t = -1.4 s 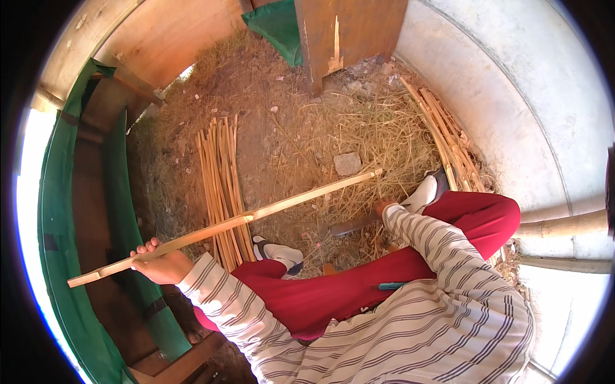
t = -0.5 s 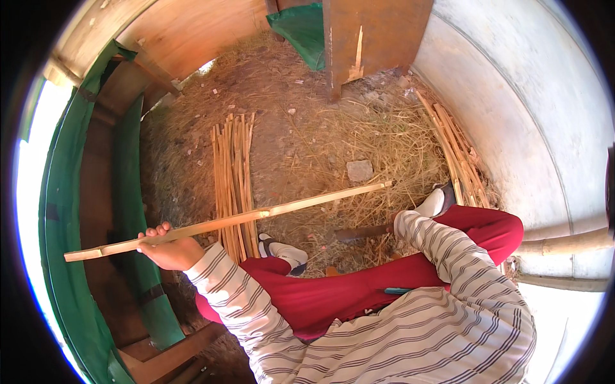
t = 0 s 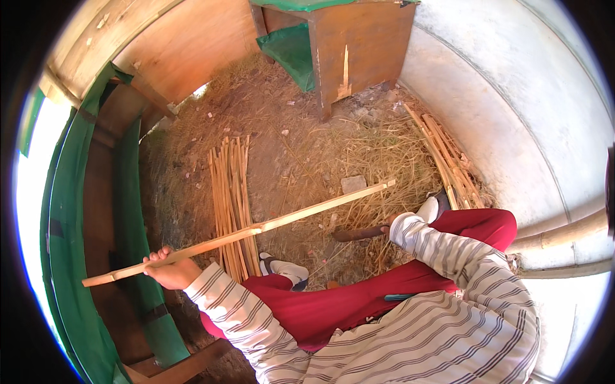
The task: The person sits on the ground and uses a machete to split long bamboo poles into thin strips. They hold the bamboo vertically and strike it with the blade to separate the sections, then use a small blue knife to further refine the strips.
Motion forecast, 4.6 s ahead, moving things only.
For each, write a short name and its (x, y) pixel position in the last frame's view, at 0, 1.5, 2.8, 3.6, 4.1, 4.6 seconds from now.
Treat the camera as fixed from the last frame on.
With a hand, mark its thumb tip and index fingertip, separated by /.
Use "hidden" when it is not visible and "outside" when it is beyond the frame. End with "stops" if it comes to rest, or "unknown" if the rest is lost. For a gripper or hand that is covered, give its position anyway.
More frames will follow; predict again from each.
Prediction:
long bamboo strip: (240, 233) (332, 93) (340, 99) (336, 97) (327, 99) (318, 101)
machete: (363, 233) (397, 137) (362, 189) (358, 189) (358, 188) (370, 148)
left hand: (146, 267)/(147, 258) (318, 34)/(316, 60) (310, 27)/(313, 59) (309, 22)/(322, 41) (295, 27)/(308, 46) (283, 32)/(293, 56)
right hand: (383, 230)/(392, 229) (409, 177)/(409, 181) (376, 210)/(380, 212) (372, 216)/(376, 216) (372, 210)/(376, 211) (379, 183)/(382, 188)

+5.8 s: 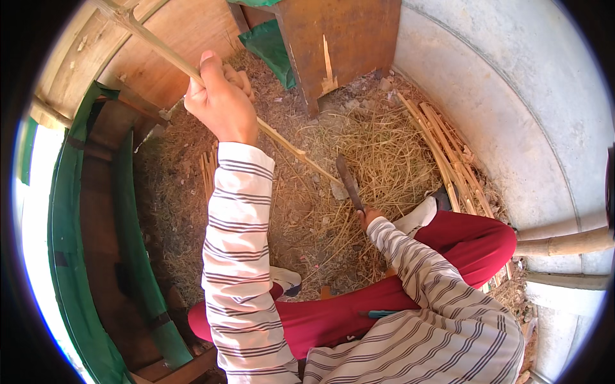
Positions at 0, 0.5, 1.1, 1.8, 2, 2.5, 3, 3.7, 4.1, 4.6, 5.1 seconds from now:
long bamboo strip: (262, 126) (261, 126) (253, 129) (265, 127) (257, 129) (262, 129) (253, 135) (258, 131) (252, 131) (259, 128) (250, 136)
machete: (351, 187) (351, 185) (344, 182) (346, 163) (358, 173) (347, 176) (350, 197) (344, 164) (350, 189) (357, 198) (347, 162)
left hand: (208, 53)/(221, 82) (208, 55)/(221, 83) (199, 61)/(210, 89) (210, 54)/(224, 82) (202, 61)/(216, 89) (210, 61)/(218, 88) (198, 70)/(212, 95) (206, 63)/(219, 88) (200, 69)/(212, 92) (208, 61)/(218, 91) (196, 71)/(208, 97)
right hand: (359, 211)/(365, 210) (364, 208)/(368, 209) (360, 208)/(366, 210) (365, 192)/(369, 193) (368, 205)/(371, 204) (366, 197)/(371, 204) (360, 213)/(367, 213) (362, 198)/(368, 199) (367, 208)/(371, 211) (369, 218)/(376, 214) (367, 202)/(371, 204)

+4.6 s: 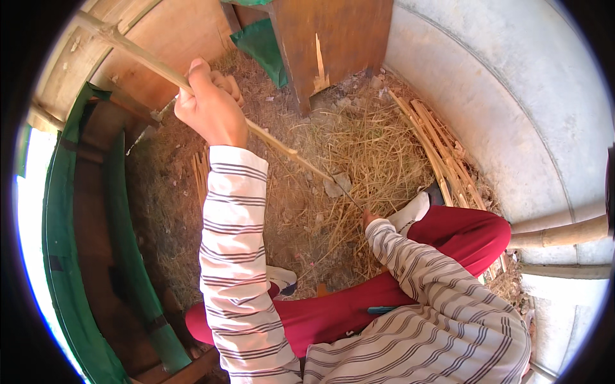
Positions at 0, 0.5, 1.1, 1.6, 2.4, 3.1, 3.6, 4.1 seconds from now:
long bamboo strip: (252, 126) (243, 134) (245, 129) (206, 73) (231, 64) (230, 62) (243, 65) (236, 63)
machete: (349, 196) (338, 160) (349, 182) (298, 131) (310, 143) (306, 133) (311, 142) (307, 135)
left hand: (201, 61)/(211, 90) (190, 71)/(201, 96) (197, 70)/(206, 96) (220, 56)/(239, 84) (242, 47)/(265, 68) (246, 44)/(262, 69) (257, 44)/(272, 67) (255, 44)/(273, 69)
right hand: (361, 215)/(368, 211) (359, 199)/(363, 201) (363, 200)/(367, 213) (333, 175)/(340, 181) (333, 170)/(342, 180) (327, 163)/(336, 172) (327, 170)/(336, 178) (326, 161)/(336, 163)

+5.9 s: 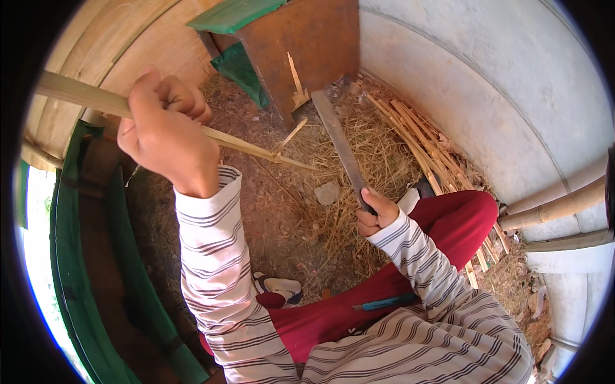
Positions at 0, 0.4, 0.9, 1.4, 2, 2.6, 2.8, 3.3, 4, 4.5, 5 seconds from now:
long bamboo strip: (213, 135) (131, 171) (208, 93) (223, 96) (223, 95) (253, 82) (252, 76) (242, 82) (238, 90) (237, 89) (223, 99)
machete: (343, 149) (341, 169) (326, 141) (311, 120) (300, 152) (317, 164) (317, 157) (309, 124) (309, 160) (308, 165) (306, 158)
right hand: (365, 188)/(363, 197) (371, 196)/(364, 208) (358, 188)/(363, 198) (351, 182)/(359, 179) (325, 182)/(334, 182) (332, 188)/(341, 190) (336, 179)/(345, 181) (344, 167)/(352, 171) (337, 187)/(347, 192) (334, 189)/(346, 193) (332, 198)/(343, 199)

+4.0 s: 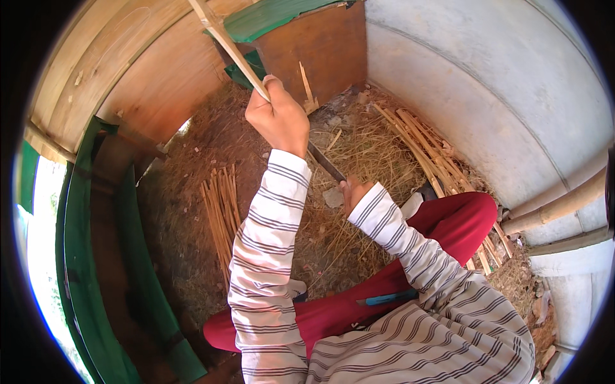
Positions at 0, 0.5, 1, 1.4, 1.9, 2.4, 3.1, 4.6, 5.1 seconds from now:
long bamboo strip: (261, 89) (261, 89) (250, 96) (254, 95) (242, 100) (232, 102) (257, 114) (229, 104) (232, 100)
machete: (320, 158) (319, 163) (318, 156) (316, 158) (305, 153) (307, 160) (327, 150) (296, 147) (304, 145)
left hand: (272, 79)/(285, 96) (269, 75)/(281, 94) (263, 80)/(277, 91) (265, 78)/(280, 91) (256, 83)/(269, 94) (245, 87)/(256, 99) (237, 80)/(247, 96) (242, 85)/(257, 107) (247, 81)/(261, 103)
right hand: (345, 184)/(354, 189) (342, 185)/(353, 190) (340, 194)/(350, 195) (336, 186)/(346, 188) (332, 183)/(342, 188) (334, 193)/(341, 199) (355, 186)/(360, 196) (326, 189)/(336, 193) (335, 180)/(344, 187)

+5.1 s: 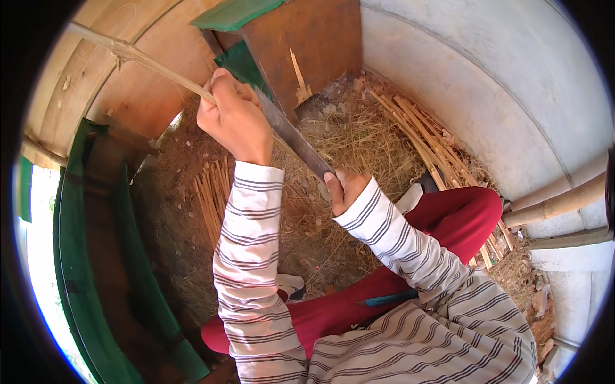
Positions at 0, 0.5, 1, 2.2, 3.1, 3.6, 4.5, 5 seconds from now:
long bamboo strip: (206, 95) (216, 93) (224, 82) (190, 72) (202, 78) (194, 82) stops
machete: (293, 138) (301, 143) (307, 145) (305, 158) (447, 21) hidden (305, 155) (311, 164)
left hand: (222, 72)/(238, 96) (230, 66)/(247, 89) (233, 66)/(250, 89) (190, 78)/(226, 95) (198, 82)/(236, 102) (194, 83)/(230, 95) (186, 58)/(213, 86) (191, 60)/(218, 82)
right hand: (328, 176)/(338, 183) (336, 195)/(343, 195) (330, 171)/(339, 185) (337, 196)/(344, 196) (459, 83)/(444, 84) unknown

